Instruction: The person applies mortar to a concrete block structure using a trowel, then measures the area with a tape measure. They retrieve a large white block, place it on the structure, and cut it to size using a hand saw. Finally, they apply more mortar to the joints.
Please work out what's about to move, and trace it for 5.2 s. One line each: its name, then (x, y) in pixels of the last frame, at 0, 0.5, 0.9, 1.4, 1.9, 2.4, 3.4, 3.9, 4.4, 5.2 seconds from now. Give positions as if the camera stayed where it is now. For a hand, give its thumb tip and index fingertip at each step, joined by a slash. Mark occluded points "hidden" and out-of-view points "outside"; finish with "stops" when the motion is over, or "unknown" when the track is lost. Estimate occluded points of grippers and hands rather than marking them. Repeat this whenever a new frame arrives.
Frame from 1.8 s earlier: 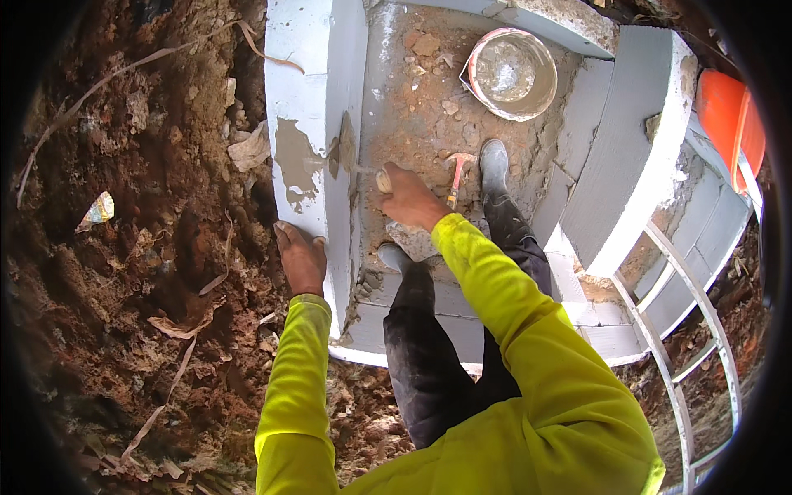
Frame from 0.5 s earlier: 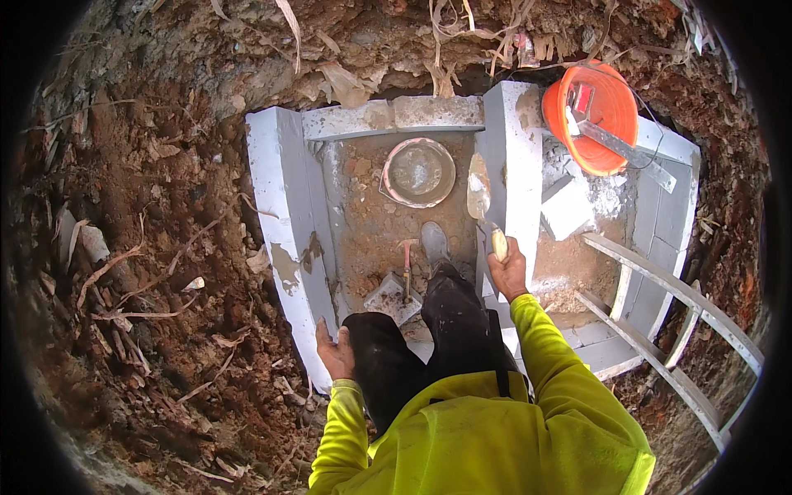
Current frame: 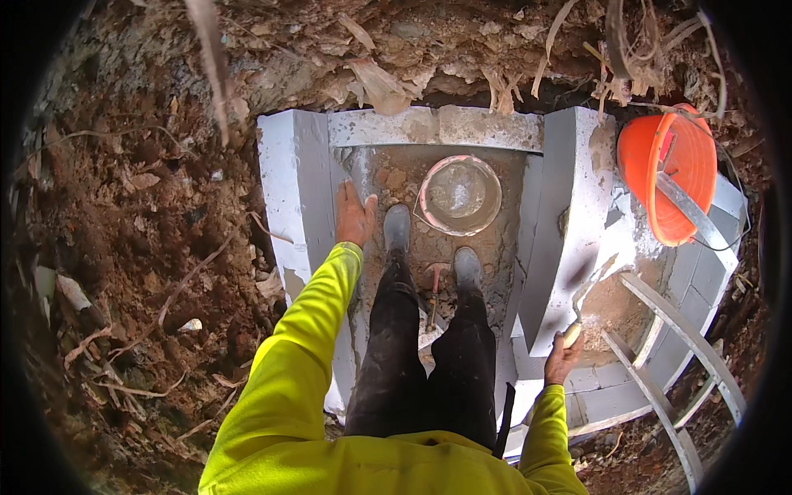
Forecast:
wooden-handled trowel: (584, 297) (540, 337) (535, 349) (545, 340) (566, 298) stops
tape measure: hidden hidden hidden hidden hidden (650, 140) (650, 140) (650, 140) (656, 152) (665, 171)
left hand: (373, 196)/(348, 180) (473, 163)/(466, 127) (539, 156)/(536, 118) (518, 232)/(530, 210) (392, 281)/(391, 252) (376, 342)/(361, 320) (323, 359)/(318, 342) (336, 350)/(330, 331) (328, 395)/(323, 383) (355, 365)/(351, 348)
right hand: (559, 335)/(568, 331) (508, 372)/(516, 373) (498, 386)/(506, 388) (510, 374)/(518, 375) (544, 332)/(559, 327) (560, 334)/(582, 325) (555, 334)/(571, 321) (549, 360)/(561, 343) (633, 156)/(633, 133) (657, 172)/(666, 160)

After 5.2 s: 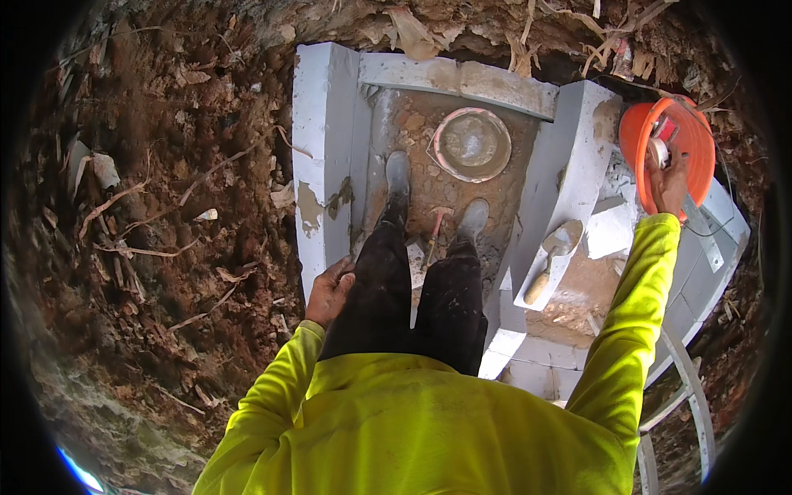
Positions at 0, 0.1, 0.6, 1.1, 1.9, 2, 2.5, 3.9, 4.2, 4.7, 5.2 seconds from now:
tape measure: (658, 153) (675, 171) (453, 237) (424, 209) (445, 209) (476, 208) (563, 179) (603, 149) (602, 145) stops
left hand: (350, 274)/(348, 260) (359, 268)/(360, 255) (452, 226)/(456, 218) (417, 203)/(417, 194) (425, 206)/(430, 194) (412, 185)/(416, 175) (365, 86)/(372, 88) (327, 84)/(331, 83) (324, 83)/(332, 78) (326, 80)/(331, 75) (337, 80)/(330, 85)
right hand: (651, 153)/(662, 146) (663, 167)/(674, 165) (453, 246)/(488, 209) (408, 224)/(432, 190) (436, 222)/(441, 190) (470, 218)/(471, 187) (568, 194)/(565, 169) (592, 156)/(594, 133) (590, 153)/(594, 131) stops

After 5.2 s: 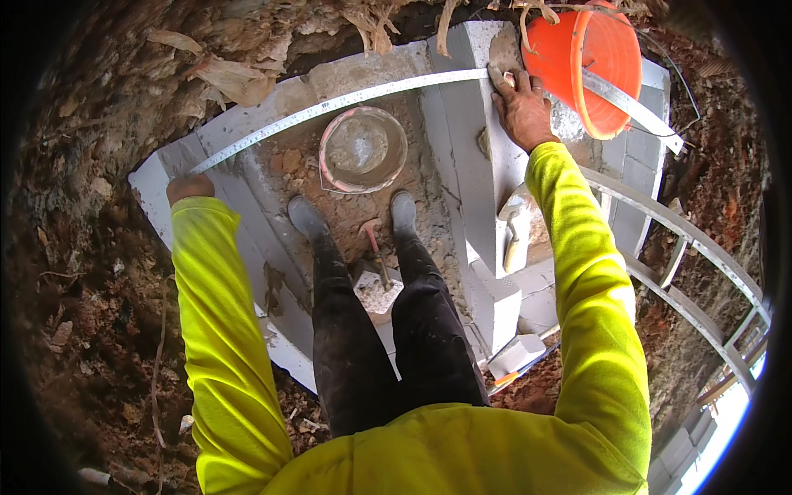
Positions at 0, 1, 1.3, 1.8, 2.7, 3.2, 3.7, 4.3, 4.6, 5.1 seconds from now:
left hand: (191, 174)/(188, 182) (202, 159)/(193, 162) (196, 155)/(187, 158) (198, 149)/(188, 155) (194, 147)/(185, 154) (200, 146)/(191, 155) (212, 165)/(205, 178) (199, 155)/(195, 169) (201, 147)/(196, 161) (204, 171)/(197, 185)

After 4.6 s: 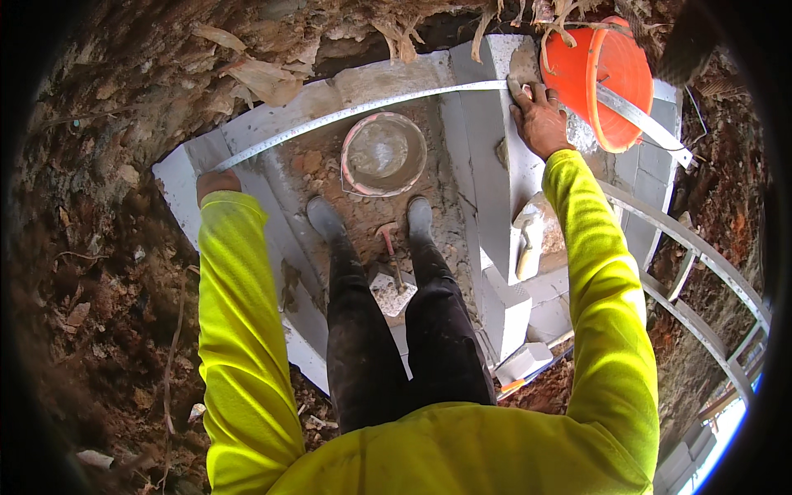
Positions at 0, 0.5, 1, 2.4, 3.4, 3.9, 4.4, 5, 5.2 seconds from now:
tape measure: (523, 92) (524, 91) (522, 91) (525, 87) (517, 88) (518, 90) (526, 189) (511, 365) (536, 377)
left hand: (226, 142)/(220, 156) (228, 166)/(220, 180) (225, 163)/(218, 176) (230, 164)/(224, 176) (216, 172)/(210, 183) (212, 169)/(208, 177) (174, 221)/(181, 214) (499, 335)/(505, 328) (532, 344)/(540, 330)
right hand: (516, 110)/(511, 82) (516, 110)/(512, 82) (514, 109)/(511, 85) (518, 102)/(514, 77) (521, 106)/(508, 77) (521, 109)/(510, 81) (540, 218)/(541, 183) (510, 395)/(551, 352) (536, 420)/(574, 366)

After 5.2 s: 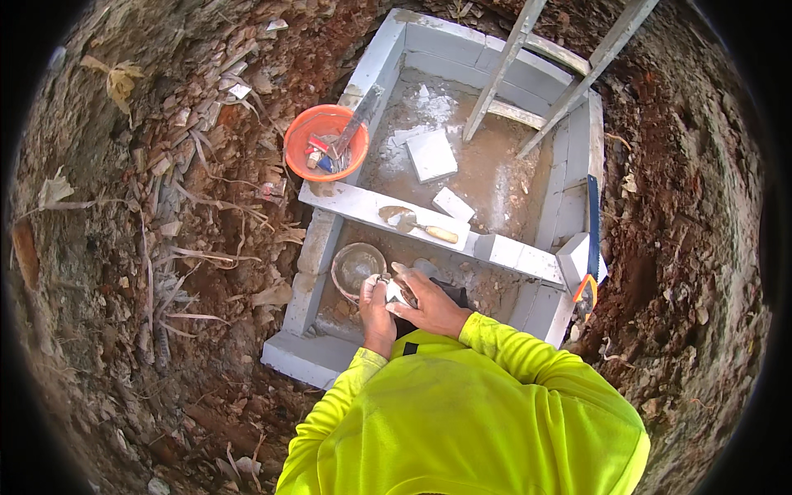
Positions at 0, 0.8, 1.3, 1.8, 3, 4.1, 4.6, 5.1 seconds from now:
tape measure: (395, 292) (371, 276) (353, 267) (410, 270) hidden hidden hidden hidden
hand saw with blue blade and orange handle: (593, 244) (593, 244) (593, 244) (593, 250) (486, 238) (419, 266) (412, 261) (452, 209)
small white block offcut: (580, 262) (580, 262) (580, 262) (580, 262) (576, 266) (570, 266) (471, 168) (452, 162)
left hand: (380, 283)/(383, 273) (361, 250)/(375, 253) (348, 239)/(356, 244) (417, 245)/(417, 246) (498, 258)/(490, 260) (442, 290)/(439, 292) (451, 280)/(447, 280) (489, 249)/(486, 247)
right hand: (393, 310)/(395, 268) (492, 297)/(505, 279) (502, 346)/(512, 342) (561, 304)/(573, 303) (593, 282)/(597, 291) (581, 274)/(576, 276) (514, 229)/(512, 220) (508, 279)/(507, 288)

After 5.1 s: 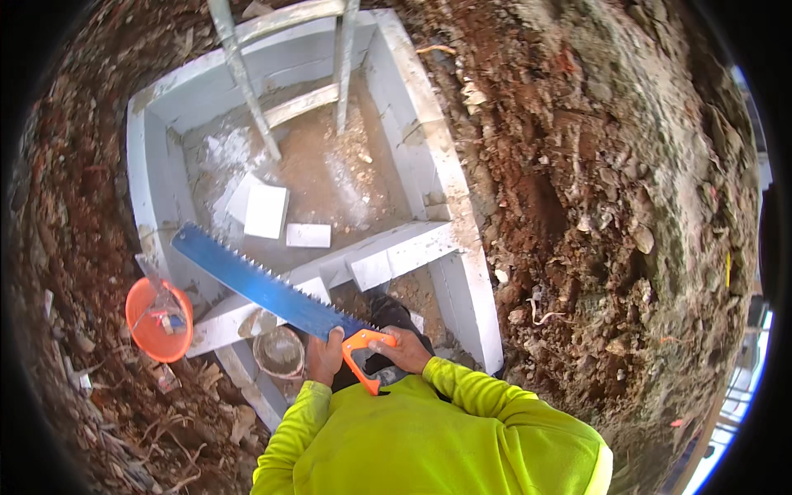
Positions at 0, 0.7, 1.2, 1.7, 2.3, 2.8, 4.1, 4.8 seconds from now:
tape measure: hidden (309, 276) (294, 275) (279, 273) (441, 209) (729, 112) hidden hidden
hand saw with blue blade and orange handle: (285, 301) hidden (745, 298) (745, 316) stops
left hand: (336, 330)/(334, 322) (323, 281)/(318, 269) (294, 273)/(281, 259) (296, 274)/(281, 261) (268, 318)/(246, 310) unknown
right hand: (373, 345)/(381, 345) (743, 347)/(741, 336) (737, 330)/(735, 333) unknown

